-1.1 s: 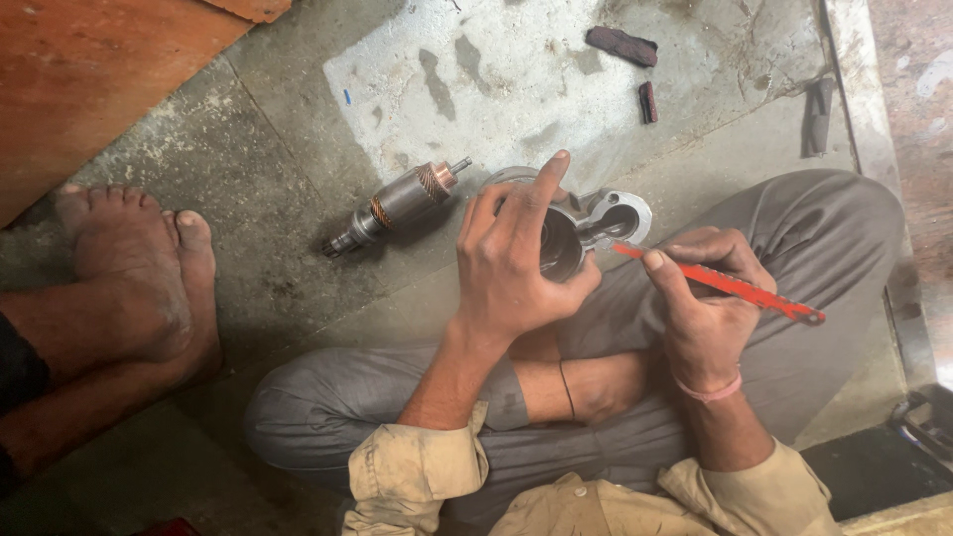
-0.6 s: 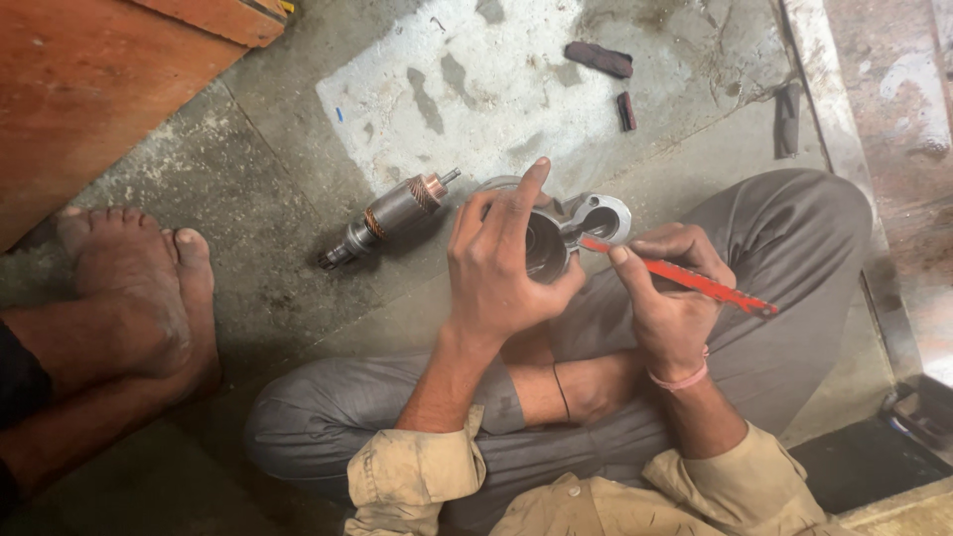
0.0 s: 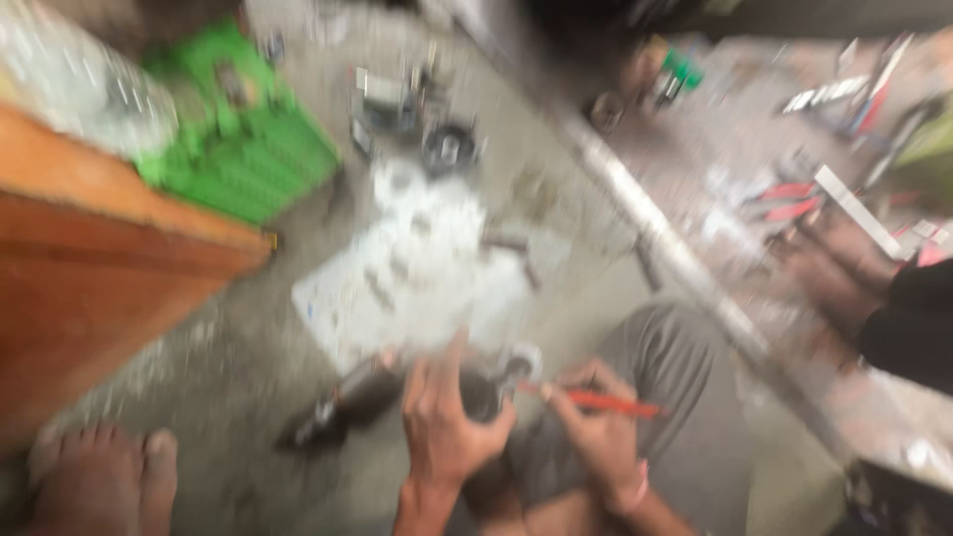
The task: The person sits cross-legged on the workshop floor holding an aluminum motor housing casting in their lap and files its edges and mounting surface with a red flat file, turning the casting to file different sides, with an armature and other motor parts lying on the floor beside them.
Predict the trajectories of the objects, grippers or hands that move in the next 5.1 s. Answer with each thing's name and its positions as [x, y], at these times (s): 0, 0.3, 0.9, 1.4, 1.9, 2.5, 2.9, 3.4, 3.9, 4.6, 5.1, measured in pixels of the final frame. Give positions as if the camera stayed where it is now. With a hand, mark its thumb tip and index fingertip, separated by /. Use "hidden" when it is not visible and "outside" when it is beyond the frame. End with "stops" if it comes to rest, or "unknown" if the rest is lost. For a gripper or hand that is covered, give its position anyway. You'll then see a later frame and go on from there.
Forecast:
aluminum motor housing casting: [485, 387] [478, 377] [500, 376] [486, 390] [494, 374] [480, 370] stops
red flat file blade: [593, 399] [579, 390] [615, 382] [597, 383] [592, 382] [582, 376] [586, 379] [593, 378] [584, 380] [579, 377] [591, 383]
left hand: [503, 396]/[460, 327] [486, 387]/[458, 315] [518, 398]/[469, 331] [505, 405]/[461, 338] [506, 397]/[479, 342] [492, 383]/[486, 335] [496, 383]/[488, 332] [498, 383]/[488, 340] [496, 381]/[485, 339] stops
right hand: [546, 389]/[562, 390] [532, 377]/[544, 377] [565, 384]/[577, 382] [554, 385]/[570, 386] [547, 381]/[557, 379] [538, 368]/[551, 368] [540, 369]/[553, 368] [545, 375]/[557, 377] [539, 373]/[551, 374] [533, 370]/[545, 369] [541, 371]/[557, 371]

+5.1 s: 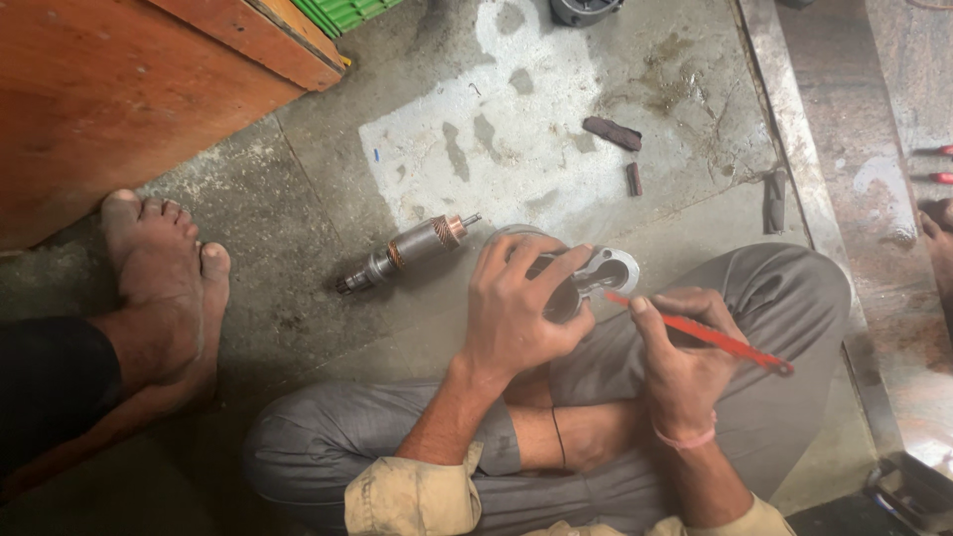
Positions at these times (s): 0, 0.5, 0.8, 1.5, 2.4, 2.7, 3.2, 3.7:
aluminum motor housing casting: [569, 281] [568, 283] [567, 282] [566, 286] [580, 327] [581, 333] [577, 353] [571, 359]
red flat file blade: [700, 332] [708, 335] [710, 337] [688, 337] [756, 369] [767, 387] [792, 427] [784, 442]
left hand: [580, 299]/[586, 252] [580, 301]/[586, 252] [580, 299]/[586, 252] [580, 301]/[585, 254] [627, 296]/[585, 289] [626, 311]/[597, 281] [508, 338]/[498, 333] [526, 379]/[528, 319]
right hand: [638, 302]/[659, 307] [646, 304]/[665, 311] [645, 303]/[665, 310] [631, 305]/[650, 312] [707, 343]/[725, 344] [718, 358]/[737, 360] [771, 400]/[766, 396] [810, 410]/[776, 416]

